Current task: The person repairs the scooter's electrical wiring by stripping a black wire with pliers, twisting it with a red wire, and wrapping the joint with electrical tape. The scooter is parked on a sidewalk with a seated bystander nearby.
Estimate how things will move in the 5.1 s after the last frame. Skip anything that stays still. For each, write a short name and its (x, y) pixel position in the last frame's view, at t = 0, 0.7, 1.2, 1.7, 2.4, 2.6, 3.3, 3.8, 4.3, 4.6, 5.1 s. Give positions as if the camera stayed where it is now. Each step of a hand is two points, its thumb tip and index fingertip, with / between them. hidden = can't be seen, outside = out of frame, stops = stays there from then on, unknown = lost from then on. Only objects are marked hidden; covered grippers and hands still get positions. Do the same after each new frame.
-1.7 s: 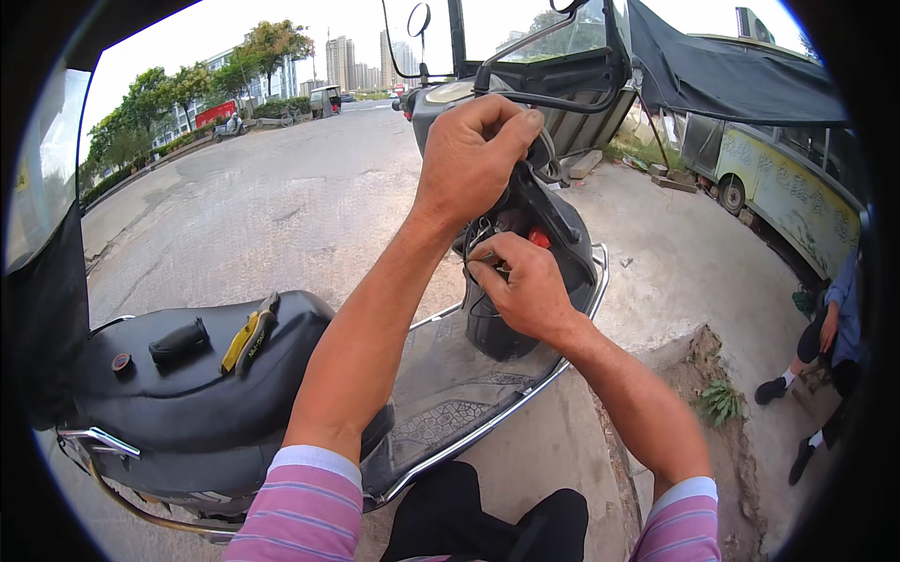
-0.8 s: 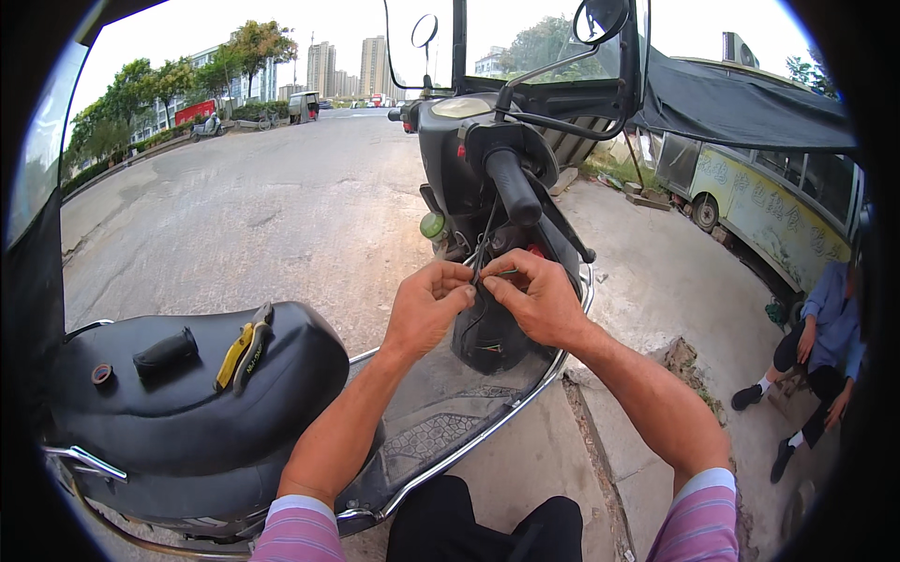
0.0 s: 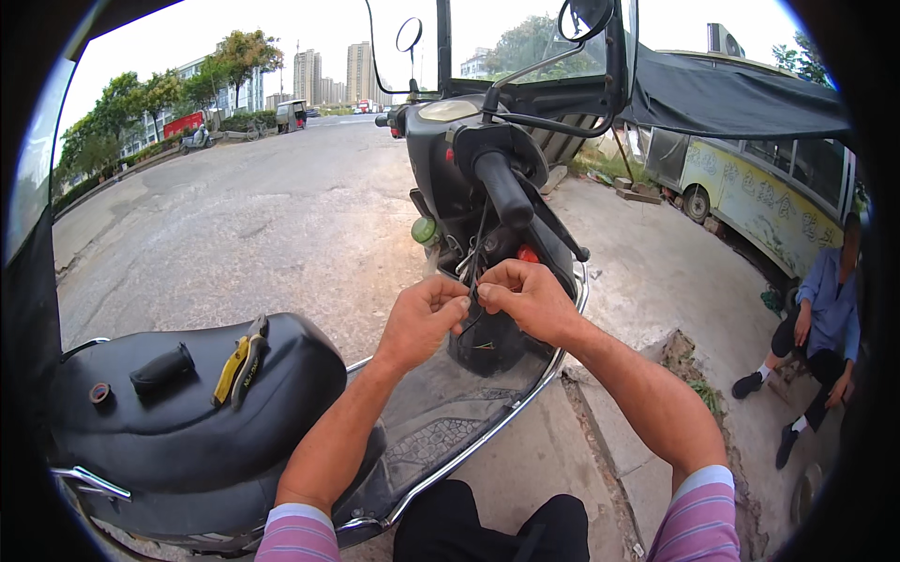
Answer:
yellow and black pliers: (243, 360) (243, 360) (243, 360) (243, 360) (243, 360) (243, 360) (243, 360) (255, 355) (255, 332) (253, 325) (378, 303)
long black cable: (471, 292) (465, 289) (451, 299) (495, 310) (522, 310) (522, 304) (461, 292) (466, 297) (475, 302) stops
short black cable with red and green wires: (480, 239) (476, 239) (474, 252) (469, 248) (477, 249) (478, 246) (440, 255) (438, 253) (444, 256) (448, 250) (438, 253)
left hand: (464, 301)/(466, 297) (459, 273)/(461, 271) (455, 284)/(453, 278) (482, 300)/(481, 284) (455, 266)/(457, 257) (450, 259)/(454, 251) (384, 296)/(394, 269) (264, 375)/(248, 351) (254, 368)/(229, 349) (226, 328)/(228, 340) (383, 340)/(394, 340)
right hand: (484, 291)/(484, 290) (485, 286)/(484, 284) (485, 291)/(484, 286) (465, 284)/(462, 277) (474, 276)/(476, 281) (473, 273)/(473, 279) (448, 258)/(447, 270) (448, 258)/(443, 268) (452, 261)/(449, 272) (456, 255)/(450, 262) (448, 249)/(449, 254)

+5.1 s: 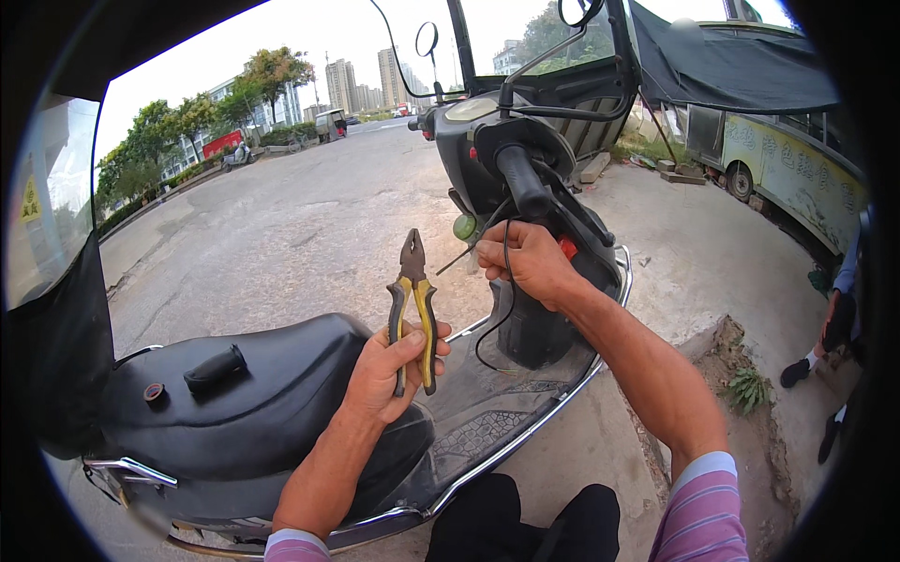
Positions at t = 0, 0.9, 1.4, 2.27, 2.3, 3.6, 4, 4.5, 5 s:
yellow and black pliers: (413, 298) (442, 327) (447, 322) (480, 371) (481, 369) (473, 283) (479, 284) (477, 285) (483, 296)
long black cable: (510, 288) (503, 283) (510, 286) (506, 289) (505, 290) (489, 286) (491, 288) (489, 288) (490, 309)
short black cable with red and green wires: (470, 249) (463, 239) (472, 248) (471, 244) (471, 245) (484, 254) (490, 255) stops
left hand: (419, 331)/(430, 331) (456, 369)/(442, 359) (461, 360)/(436, 339) (492, 373)/(486, 373) (492, 372)/(487, 371) (497, 320)/(493, 308) (501, 320)/(496, 313) (495, 312)/(492, 325) (491, 316)/(498, 324)
right hand: (478, 244)/(480, 249) (473, 238)/(477, 241) (482, 246)/(486, 251) (479, 247)/(484, 249) (479, 247)/(484, 249) (491, 262)/(498, 258) (496, 262)/(503, 258) (496, 263)/(500, 257) (503, 266)/(508, 265)

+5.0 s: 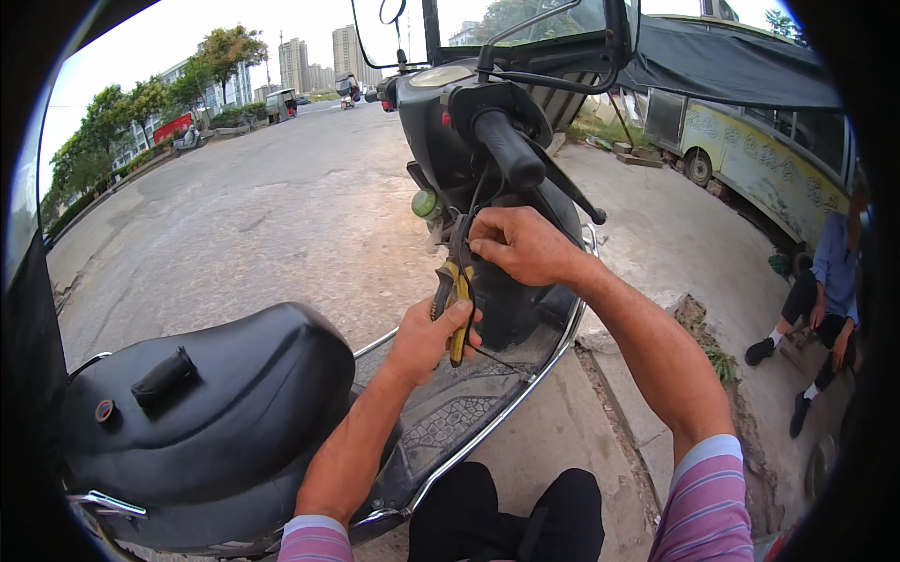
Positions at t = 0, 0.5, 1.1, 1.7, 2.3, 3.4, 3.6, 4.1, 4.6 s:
yellow and black pliers: (456, 278) (446, 270) (445, 267) (448, 280) (417, 266) (434, 253) (437, 255) (450, 259) (455, 261)
long black cable: (471, 295) (466, 273) stops
short black cable with red and green wires: (468, 235) (462, 231) (474, 239) (498, 246) (503, 252) (481, 211) (484, 206) (474, 220) (479, 225)
left hand: (466, 300)/(471, 308) (462, 304)/(445, 314) (468, 302)/(467, 289) (472, 307)/(473, 296) (453, 302)/(458, 289) (455, 290)/(467, 276) (460, 294)/(470, 279) (474, 298)/(472, 288) (467, 293)/(460, 286)
right hand: (478, 245)/(484, 244) (465, 218)/(471, 225) (476, 239)/(476, 243) (495, 260)/(497, 244) (511, 265)/(506, 250) (465, 220)/(471, 221) (466, 210)/(471, 213) (461, 225)/(469, 223) (477, 233)/(481, 232)

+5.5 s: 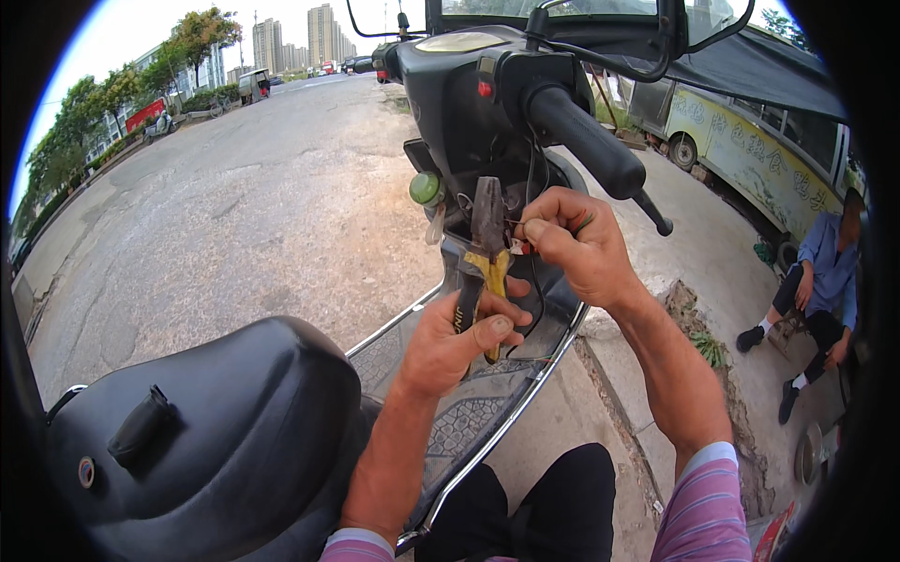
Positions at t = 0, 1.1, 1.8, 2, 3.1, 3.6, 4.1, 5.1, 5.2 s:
yellow and black pliers: (484, 267) (417, 225) (394, 226) (405, 229) (470, 246) (484, 247) (490, 256) (434, 225) (422, 224)
short black cable with red and green wires: (523, 225) (514, 237) (488, 248) (490, 252) (505, 194) (514, 203) (525, 215) (507, 240) (504, 245)
left hand: (502, 319)/(515, 313) (472, 265)/(471, 256) (466, 257)/(456, 226) (476, 261)/(469, 244) (497, 310)/(514, 270) (496, 301)/(493, 292) (502, 313)/(489, 312) (483, 269)/(478, 238) (481, 259)/(470, 226)
right hand: (532, 229)/(528, 238) (526, 245)/(510, 241) (499, 258)/(489, 245) (500, 262)/(492, 248) (512, 203)/(522, 201) (512, 215)/(517, 210) (526, 224)/(532, 229) (515, 248)/(514, 244) (510, 254)/(510, 249)

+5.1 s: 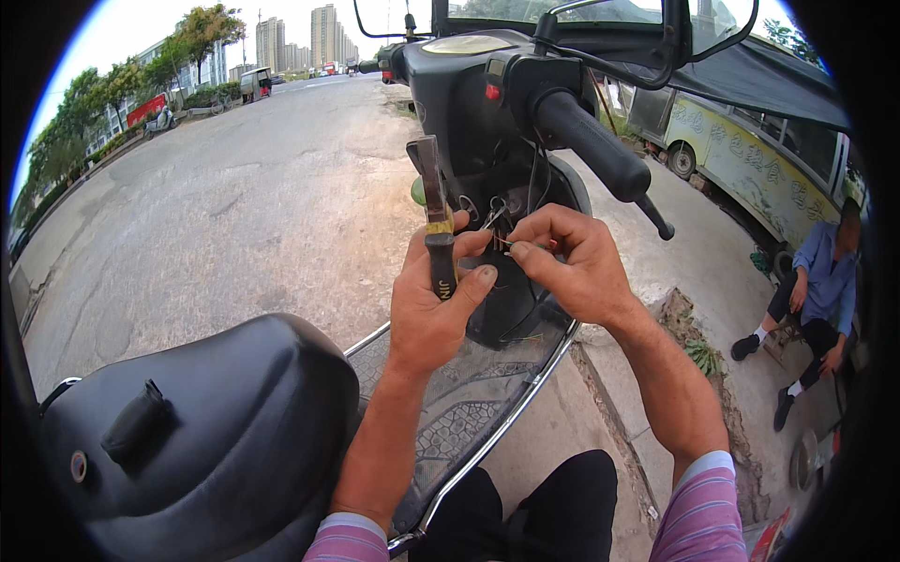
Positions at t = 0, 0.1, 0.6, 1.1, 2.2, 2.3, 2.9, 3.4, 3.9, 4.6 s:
yellow and black pliers: (439, 226) (426, 225) (414, 228) (460, 247) (502, 266) (501, 268) (509, 275) (430, 241) (432, 300) (475, 318)
short black cable with red and green wires: (509, 243) (506, 249) (504, 247) (507, 217) (542, 232) (540, 234) (545, 233) (560, 260) (572, 254) (572, 254)
left hand: (487, 272)/(481, 240) (484, 261)/(474, 229) (475, 264)/(476, 253) (499, 295)/(501, 286) (512, 309)/(508, 299) (510, 313)/(503, 307) (522, 328)/(534, 330) (454, 262)/(468, 263) (463, 319)/(465, 321) (497, 350)/(498, 335)
right hand: (518, 251)/(518, 248) (514, 257)/(514, 252) (515, 252)/(509, 249) (517, 234)/(512, 236) (547, 241)/(559, 244) (548, 240)/(562, 247) (549, 238)/(548, 245) (569, 266)/(555, 248) (523, 338)/(523, 309) (506, 349)/(501, 349)

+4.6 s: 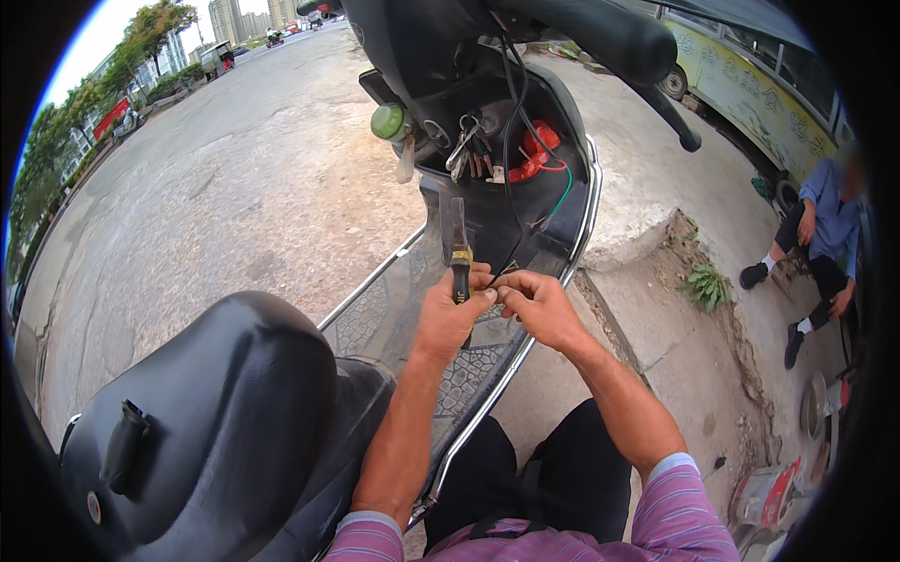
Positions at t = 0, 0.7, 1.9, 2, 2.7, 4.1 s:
long black cable: (515, 218) (485, 230) (499, 236) (497, 236) (525, 238) (591, 345)
left hand: (489, 292)/(489, 275) (502, 302)/(510, 285) (492, 285)/(493, 273) (495, 288)/(495, 278) (508, 309)/(509, 292) (501, 297)/(495, 269)
right hand: (500, 290)/(495, 289) (541, 269)/(531, 275) (526, 296)/(521, 297) (525, 297)/(521, 299) (513, 311)/(513, 317) (542, 288)/(543, 286)

